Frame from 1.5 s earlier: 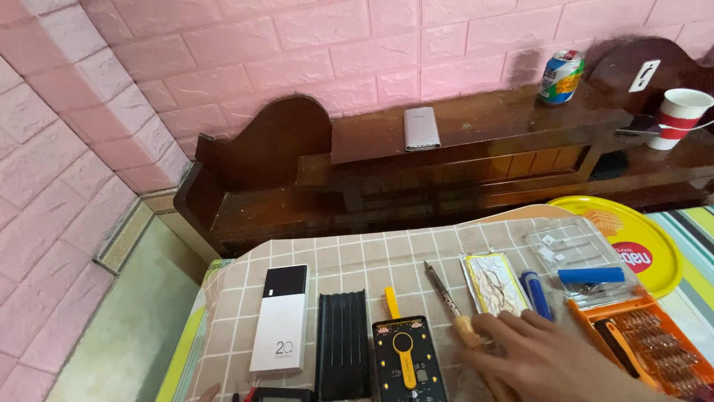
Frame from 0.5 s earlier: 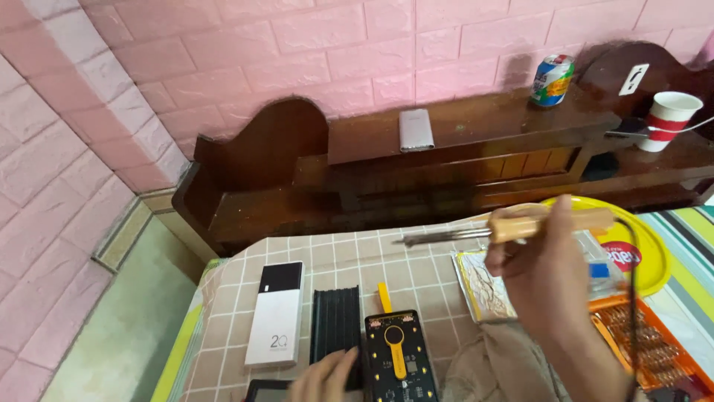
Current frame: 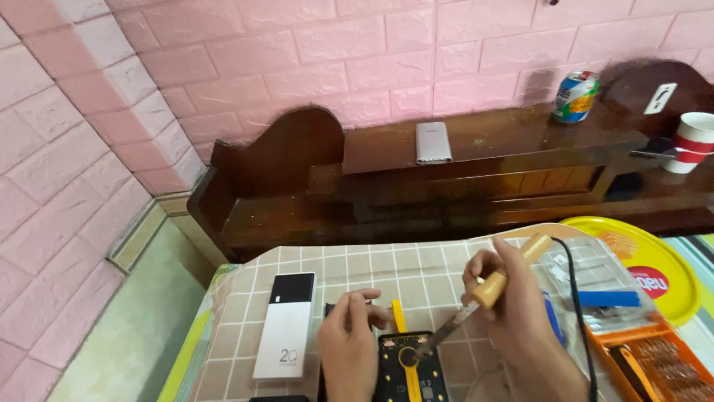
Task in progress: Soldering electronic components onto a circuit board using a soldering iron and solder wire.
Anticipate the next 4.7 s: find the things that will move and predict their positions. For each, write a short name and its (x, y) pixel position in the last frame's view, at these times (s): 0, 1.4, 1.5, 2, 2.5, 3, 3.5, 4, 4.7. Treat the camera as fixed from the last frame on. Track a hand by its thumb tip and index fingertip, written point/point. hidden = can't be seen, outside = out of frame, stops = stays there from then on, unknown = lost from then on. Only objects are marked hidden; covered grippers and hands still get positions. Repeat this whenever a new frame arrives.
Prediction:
wooden-handled soldering iron: (488, 291) (489, 300) (489, 302) (489, 308) (488, 306) (490, 307) (493, 309) (497, 311) (495, 319)
left hand: (357, 295)/(384, 300) (357, 289)/(398, 295) (358, 289)/(398, 295) (357, 291)/(400, 298) stops
right hand: (495, 239)/(482, 276) (515, 250)/(487, 285) (514, 249)/(483, 282) (514, 260)/(485, 298) (511, 262)/(483, 302) (512, 260)/(485, 299) (517, 263)/(488, 303) (521, 262)/(491, 299) (519, 277)/(491, 317)

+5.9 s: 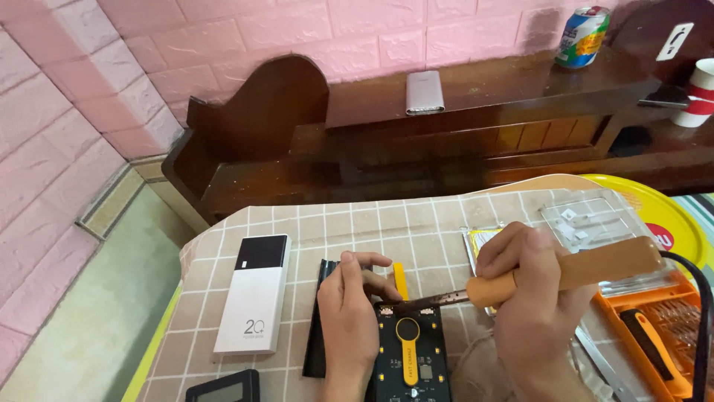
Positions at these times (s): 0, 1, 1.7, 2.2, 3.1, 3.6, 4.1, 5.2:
left hand: (344, 254)/(393, 266) (343, 256)/(392, 269) (332, 279)/(344, 270) (333, 265)/(351, 254) (332, 302)/(351, 274) (337, 297)/(350, 278) (331, 287)/(350, 278) (329, 285)/(350, 278)

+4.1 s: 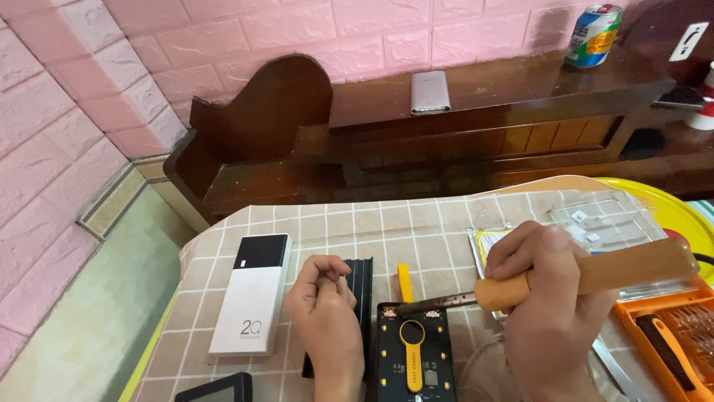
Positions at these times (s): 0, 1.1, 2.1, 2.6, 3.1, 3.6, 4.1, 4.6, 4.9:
left hand: (332, 287)/(351, 278) (330, 285)/(351, 277) (334, 287)/(354, 278) (347, 296)/(377, 292) (360, 303)/(398, 299) (360, 304)/(394, 305) stops

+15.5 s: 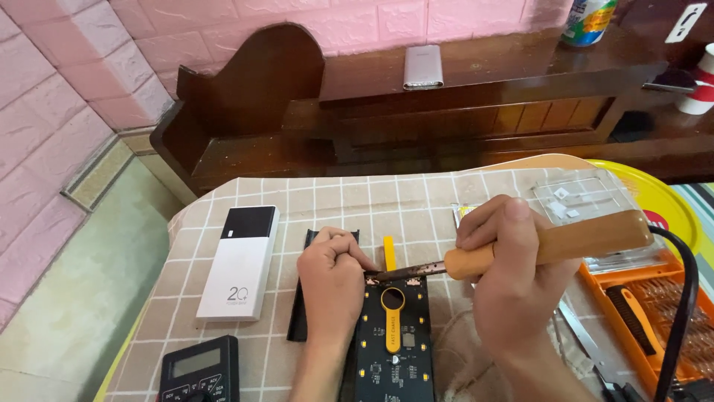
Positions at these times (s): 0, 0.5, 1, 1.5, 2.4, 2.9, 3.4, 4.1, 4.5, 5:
wooden-handled soldering iron: (483, 258) (485, 257) (533, 243) (540, 242) stops
right hand: (517, 206)/(473, 257) (518, 205)/(474, 256) (562, 193)/(525, 239) (564, 192)/(531, 240) stops

